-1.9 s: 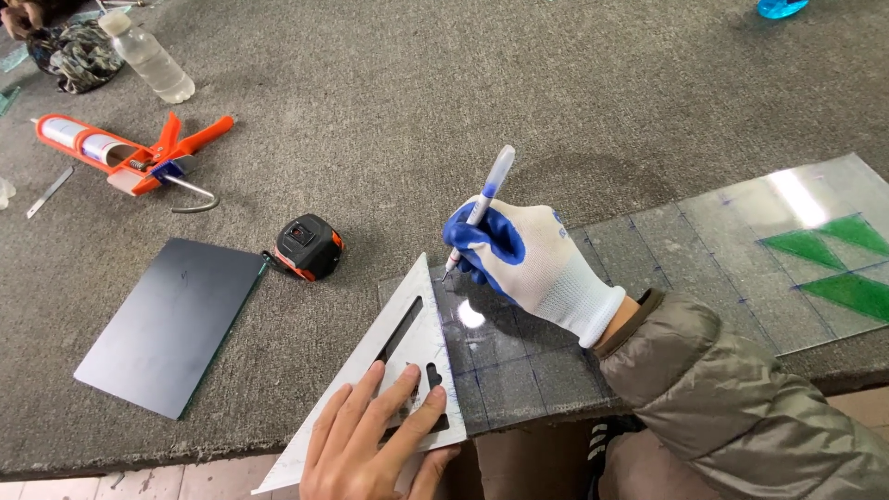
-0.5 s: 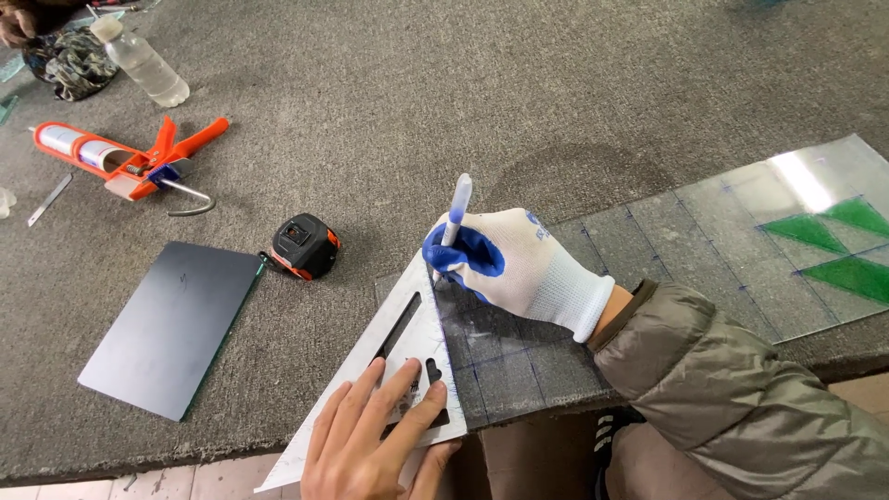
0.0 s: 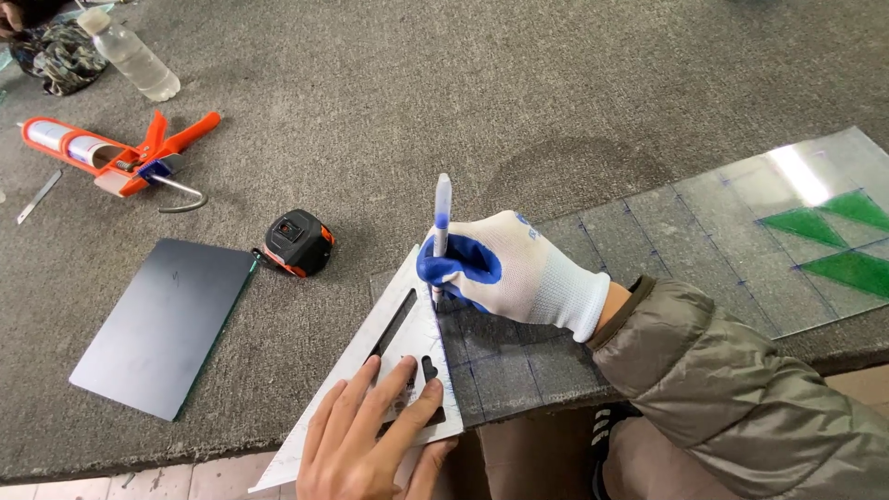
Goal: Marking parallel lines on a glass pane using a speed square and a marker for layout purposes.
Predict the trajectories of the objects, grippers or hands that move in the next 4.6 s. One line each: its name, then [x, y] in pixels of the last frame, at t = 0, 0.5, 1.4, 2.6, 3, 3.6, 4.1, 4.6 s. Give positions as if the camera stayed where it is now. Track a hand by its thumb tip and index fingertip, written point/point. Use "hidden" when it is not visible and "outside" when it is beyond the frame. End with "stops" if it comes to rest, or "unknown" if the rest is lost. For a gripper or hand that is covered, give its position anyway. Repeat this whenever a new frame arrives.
silver triangular speed square: [396, 372] [396, 371] hidden [414, 360] [418, 388] [414, 384] [428, 380] [435, 365]
white and blue marker pen: [442, 236] [464, 197] [496, 178] [489, 184] [490, 179] [493, 173] stops
right hand: [441, 270]/[438, 273] [444, 215]/[439, 237] [481, 187]/[465, 208] [473, 194]/[458, 215] [471, 191]/[455, 216] [476, 189]/[464, 210] stops

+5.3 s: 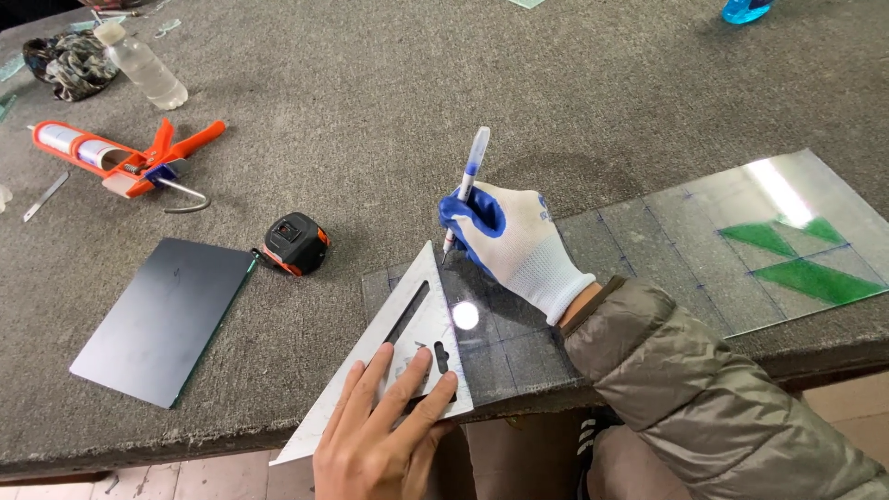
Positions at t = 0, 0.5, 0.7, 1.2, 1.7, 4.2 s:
white and blue marker pen: [465, 187] [461, 192] [459, 197] [455, 202] [451, 206] hidden
left hand: [440, 409]/[451, 377] [437, 410]/[453, 376] [435, 411]/[454, 376] [438, 414]/[454, 376] [438, 409]/[453, 376] [419, 384]/[413, 360]
right hand: [447, 202]/[458, 230] [442, 206]/[452, 230] [440, 211]/[452, 230] [438, 217]/[450, 231] [434, 224]/[439, 231] unknown

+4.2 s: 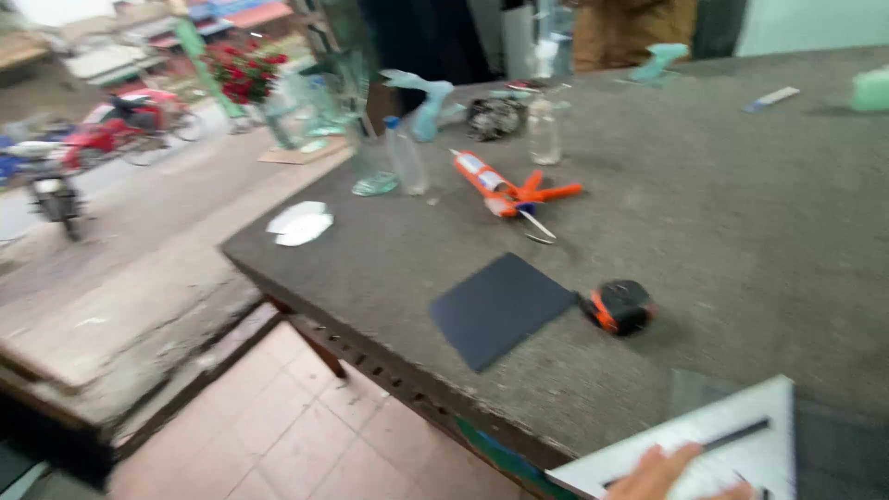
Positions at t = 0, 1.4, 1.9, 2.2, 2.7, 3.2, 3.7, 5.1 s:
silver triangular speed square: [722, 458] [729, 474] [729, 474] [729, 474] [727, 474] [723, 474] [753, 481] [747, 481]
white and blue marker pen: hidden [874, 362] [851, 364] [849, 366] [835, 386] outside outside outside
left hand: [705, 497]/[707, 470] outside outside outside outside outside outside outside

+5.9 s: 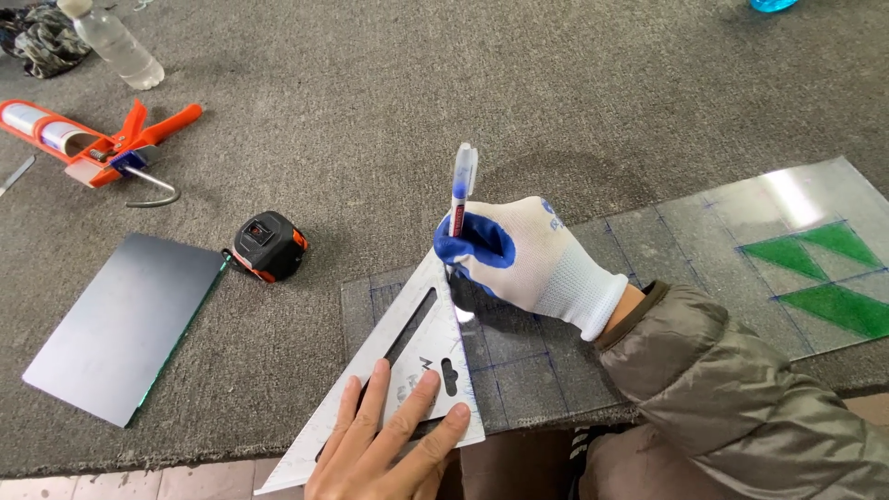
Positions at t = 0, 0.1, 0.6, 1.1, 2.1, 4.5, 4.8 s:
silver triangular speed square: [414, 369] [414, 369] [413, 368] [423, 367] [423, 366] [422, 348] [430, 358]
white and blue marker pen: [458, 211] [455, 219] [460, 210] [482, 179] [470, 190] [525, 147] [539, 148]
left hand: [432, 433]/[465, 407] [430, 433]/[464, 407] [437, 428]/[465, 406] [453, 428]/[475, 408] [449, 429]/[475, 407] unknown
right hand: [456, 251]/[446, 250] [445, 256]/[443, 257] [442, 249]/[448, 258] [459, 211]/[469, 239] [451, 227]/[454, 224] [505, 170]/[491, 185] [518, 171]/[502, 183]

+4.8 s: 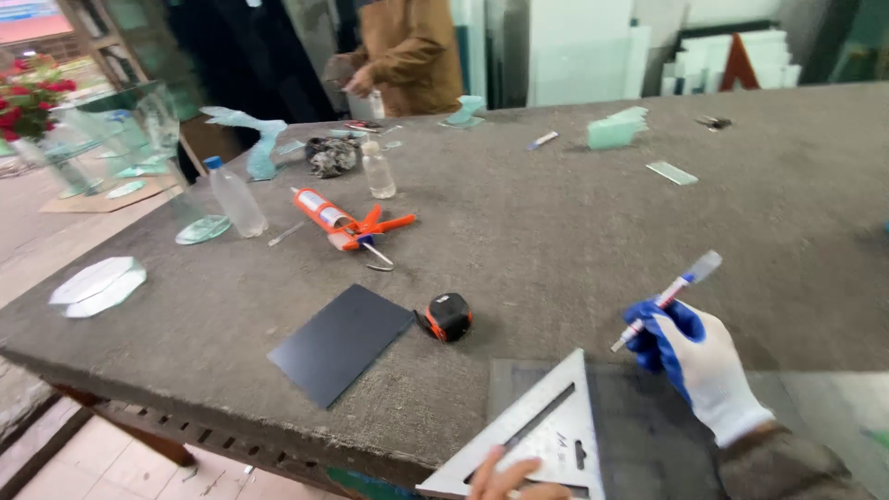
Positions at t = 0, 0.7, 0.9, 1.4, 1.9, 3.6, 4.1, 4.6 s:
silver triangular speed square: [539, 442] [540, 440] [544, 448] [530, 442] [539, 439] [519, 452] [519, 466] [520, 481]
white and blue marker pen: [667, 297] [700, 292] [698, 292] [685, 298] [641, 336] [687, 310] [678, 326] [708, 349]
left hand: outside/[564, 490] [506, 493]/[525, 483] [507, 497]/[529, 491] outside/[558, 477] [573, 482]/[583, 481] outside unknown
right hand: [647, 310]/[631, 316] [684, 293]/[660, 302] [681, 295]/[660, 305] [663, 308]/[646, 313] [616, 360]/[605, 362] [658, 313]/[640, 311] [681, 316]/[665, 317] [700, 349]/[682, 342]

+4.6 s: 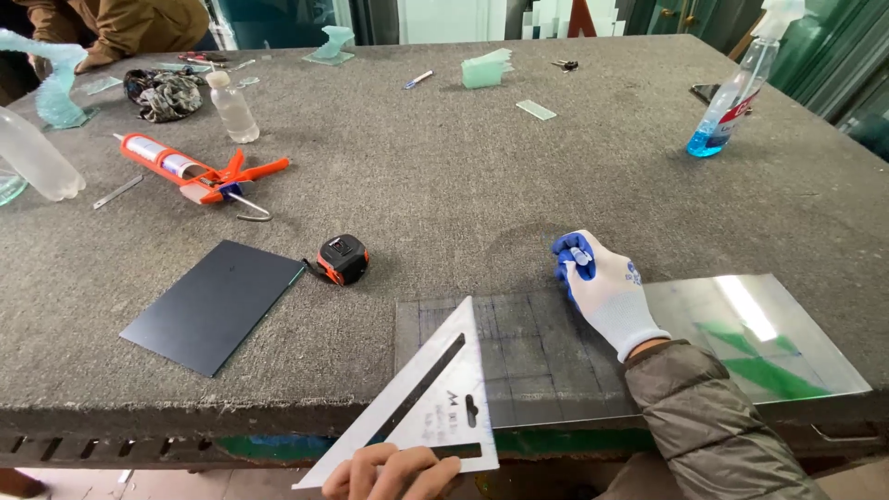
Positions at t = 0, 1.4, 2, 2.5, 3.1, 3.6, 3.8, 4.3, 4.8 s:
silver triangular speed square: [435, 406] [474, 374] stops
white and blue marker pen: [578, 257] [596, 250] [591, 247] [556, 261] [548, 267] [545, 269] stops
left hand: [444, 464]/[459, 465] [492, 444]/[505, 399] [498, 443]/[507, 399] stops
right hand: [572, 258]/[558, 255] [579, 254]/[562, 243] [576, 258]/[556, 250] [541, 275]/[520, 279] [531, 279]/[518, 285] [534, 282]/[517, 284] stops

